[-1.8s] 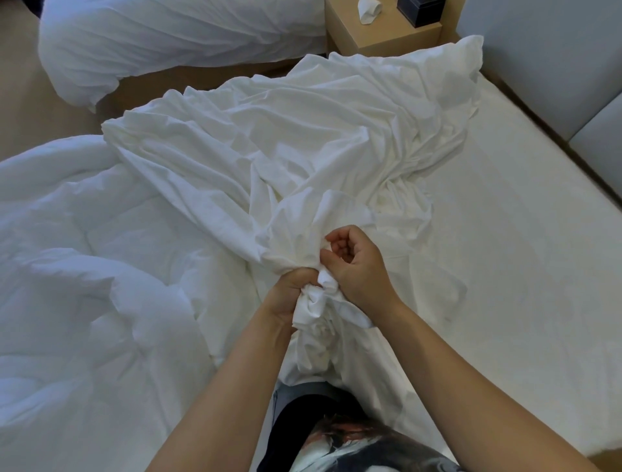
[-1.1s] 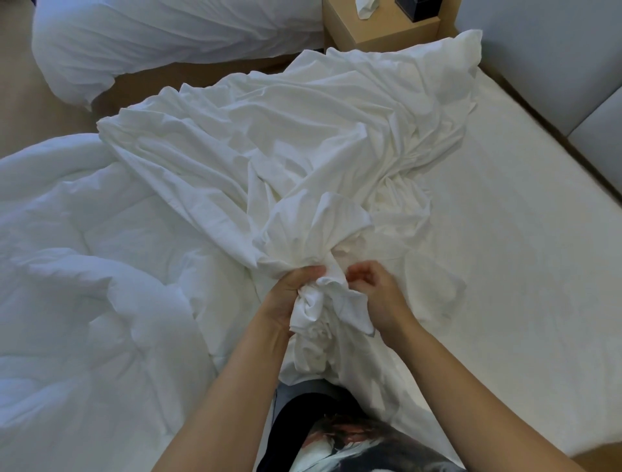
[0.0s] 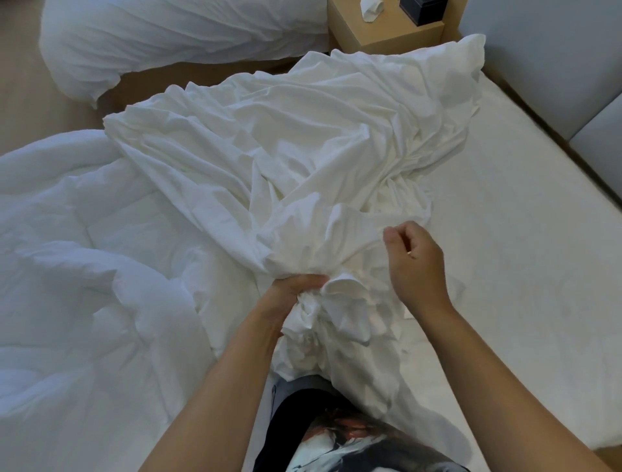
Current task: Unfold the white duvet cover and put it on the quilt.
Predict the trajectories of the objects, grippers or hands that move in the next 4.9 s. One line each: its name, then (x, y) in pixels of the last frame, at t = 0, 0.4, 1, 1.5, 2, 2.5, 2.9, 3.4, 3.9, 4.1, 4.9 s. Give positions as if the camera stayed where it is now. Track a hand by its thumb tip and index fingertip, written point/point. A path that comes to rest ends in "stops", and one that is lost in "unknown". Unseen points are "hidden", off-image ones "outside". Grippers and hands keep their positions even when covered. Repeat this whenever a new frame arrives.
white duvet cover: (311, 170) (304, 174) (291, 176) (288, 180) (293, 186) (289, 183) (248, 191) (248, 196) stops
white padded quilt: (102, 292) (102, 292) (102, 292) (102, 292) (102, 292) (102, 292) (102, 292) (17, 361) (30, 345) (20, 359) outside
right hand: (383, 227)/(387, 251) (265, 291)/(285, 280) (296, 272)/(293, 262) (294, 286)/(293, 277) (297, 291)/(294, 270) (290, 293)/(287, 278) (234, 301)/(231, 283) (253, 291)/(248, 273) (252, 289)/(250, 274) (239, 291)/(239, 278) (247, 317)/(247, 310)

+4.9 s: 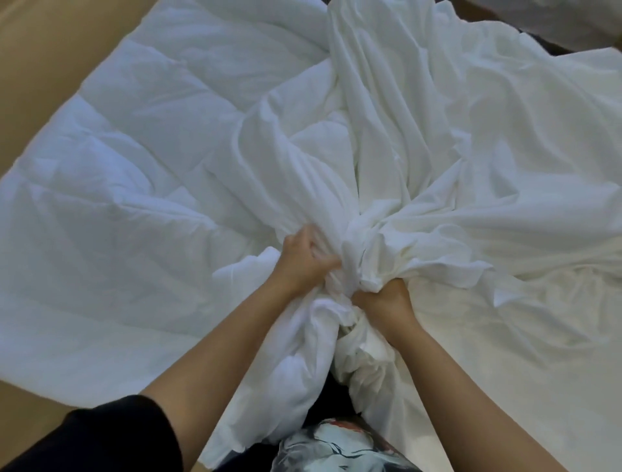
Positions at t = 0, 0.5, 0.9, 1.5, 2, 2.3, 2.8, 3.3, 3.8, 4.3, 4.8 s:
white duvet cover: (457, 190) (500, 190) (499, 198) (520, 208) (585, 228) (574, 214) (584, 216) (585, 216) (583, 222) (579, 217) (587, 226)
white padded quilt: (180, 204) (205, 202) (179, 226) (201, 237) (258, 246) (288, 240) (334, 261) (324, 261) (323, 257) (337, 262) (346, 268)
left hand: (341, 260)/(317, 224) (349, 267)/(343, 247) (353, 403)/(363, 377) (388, 235)/(376, 220) (478, 368)/(487, 337) (487, 331)/(485, 298) (548, 324)/(550, 330) (573, 396)/(534, 338) (551, 361)/(547, 339) (578, 382)/(547, 339) (506, 340)/(517, 329)
right hand: (355, 297)/(359, 290) (421, 299)/(434, 276) (355, 307)/(367, 304) (438, 356)/(456, 321) (520, 416)/(508, 354) (499, 384)/(498, 328) (507, 362)/(519, 335) (481, 376)/(489, 329) (603, 408)/(540, 329) (509, 352)/(492, 317) (523, 356)/(529, 349)

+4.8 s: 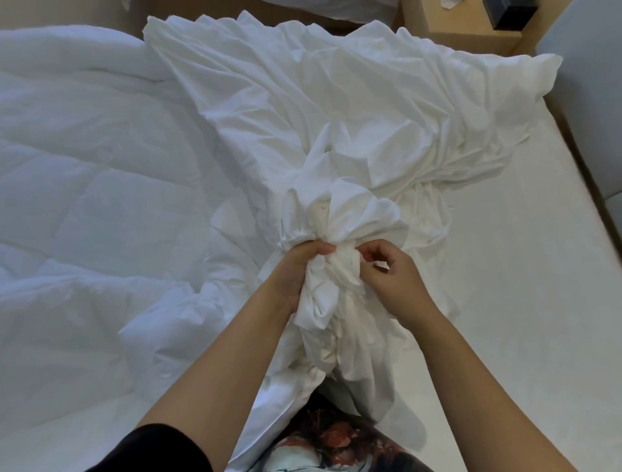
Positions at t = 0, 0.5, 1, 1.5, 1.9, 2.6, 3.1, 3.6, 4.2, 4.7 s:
white duvet cover: (345, 151) (345, 154) (340, 156) (341, 157) (377, 192) (381, 180) (466, 198) (446, 235) (458, 219) (440, 237)
white padded quilt: (121, 243) (119, 244) (106, 254) (95, 258) (114, 287) (114, 287) (221, 247) (233, 290) (232, 265) (231, 277)
left hand: (334, 253)/(346, 242) (320, 257)/(333, 246) (319, 254)/(326, 242) (317, 251)/(316, 245) (320, 256)/(312, 256) (351, 283)/(347, 271) (438, 239)/(426, 230) (404, 316)/(390, 318) (410, 293)/(393, 285) (374, 308)/(354, 289)
right hand: (355, 259)/(355, 252) (332, 272)/(324, 257) (340, 267)/(334, 270) (363, 246)/(363, 260) (437, 298)/(433, 300) (384, 296)/(380, 286) outside (495, 399)/(476, 397) (589, 345)/(597, 332) (538, 355)/(539, 351)

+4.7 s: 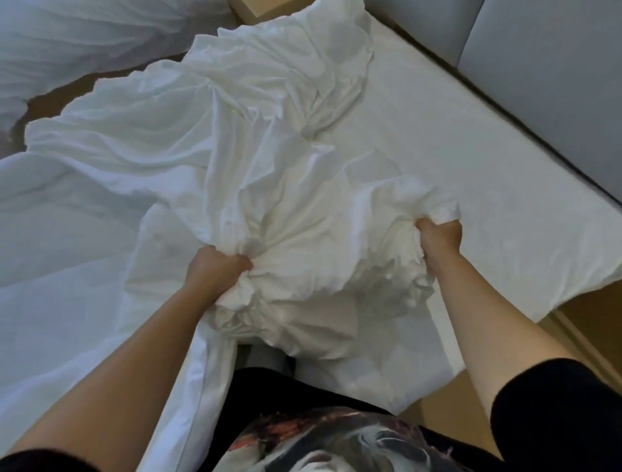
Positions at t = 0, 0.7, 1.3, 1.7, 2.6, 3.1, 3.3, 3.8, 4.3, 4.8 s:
white duvet cover: (277, 175) (271, 175) (236, 168) (242, 177) (222, 187) (233, 195) (230, 202) (219, 228) (199, 260) (117, 281)
white padded quilt: (87, 297) (66, 310) (10, 335) (19, 350) outside outside outside outside outside outside
left hand: (251, 259)/(231, 254) (257, 253)/(242, 249) (232, 245)/(225, 252) (240, 269)/(231, 269) (175, 302)/(171, 316) (211, 310)/(209, 308) (197, 312)/(207, 311) (145, 356)/(138, 373) (160, 369)/(152, 369) (35, 388)/(49, 392)
right hand: (419, 222)/(425, 218) (295, 252)/(301, 275) (301, 214)/(306, 211) (374, 205)/(360, 203) (332, 235)/(330, 230) (239, 270)/(241, 284) (242, 264)/(233, 271) (317, 265)/(299, 257) (163, 360)/(178, 359) (153, 301)/(168, 279)

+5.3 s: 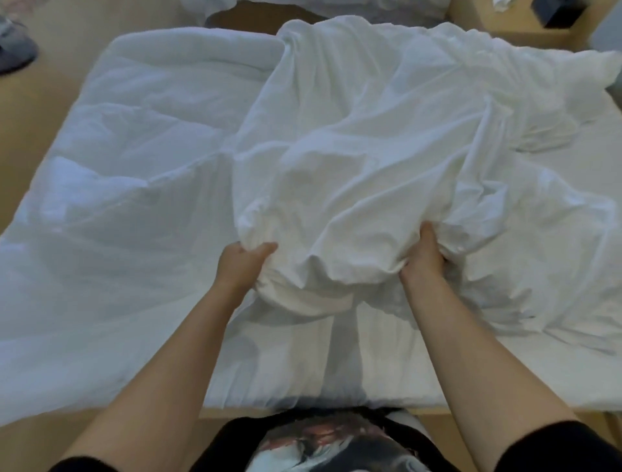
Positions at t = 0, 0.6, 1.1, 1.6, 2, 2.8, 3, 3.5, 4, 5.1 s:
white duvet cover: (418, 165) (389, 169) (361, 152) (364, 171) (327, 178) (273, 149) (298, 157) (299, 172) (296, 181) (288, 180)
white padded quilt: (136, 214) (139, 216) (115, 189) (102, 228) (77, 223) (3, 170) (25, 193) (44, 208) (62, 232) (42, 214)
left hand: (275, 243)/(268, 244) (282, 271)/(290, 262) (192, 231)/(181, 238) (217, 279)/(216, 272) (213, 274)/(215, 267) (88, 186)/(76, 203) (130, 197)/(135, 213) (192, 255)/(208, 229) (206, 263)/(214, 265) (127, 259)/(126, 274)
right hand: (418, 221)/(422, 224) (309, 223)/(300, 234) (387, 184)/(395, 184) (338, 228)/(334, 237) (263, 239)/(258, 246) (343, 175)/(336, 160) (342, 201)/(328, 195) (224, 279)/(221, 272) (245, 274)/(229, 249) (286, 250)/(287, 239)

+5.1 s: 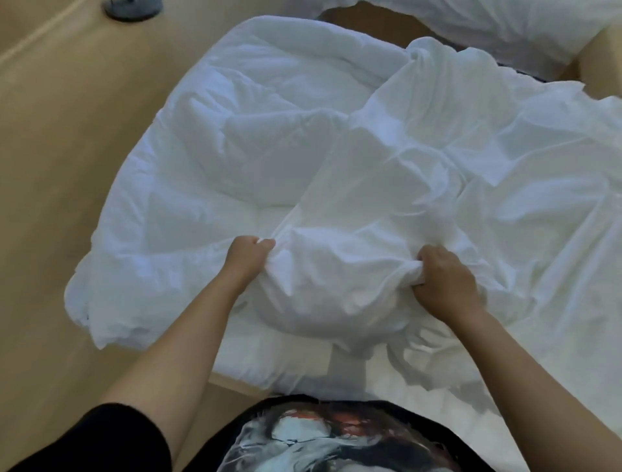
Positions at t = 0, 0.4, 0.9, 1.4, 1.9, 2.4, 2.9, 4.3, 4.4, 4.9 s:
white duvet cover: (457, 214) (436, 197) (404, 209) (389, 218) (389, 218) (597, 325) outside outside outside outside
white padded quilt: (214, 180) (197, 170) (191, 175) (191, 175) hidden hidden hidden hidden hidden hidden
left hand: (272, 241)/(269, 255) (268, 221)/(263, 232) (232, 239)/(217, 232) (509, 371)/(500, 334) outside outside outside outside outside outside
right hand: (420, 277)/(424, 266) (361, 234)/(364, 237) (257, 298)/(268, 282) (551, 409)/(548, 399) outside outside outside outside outside outside

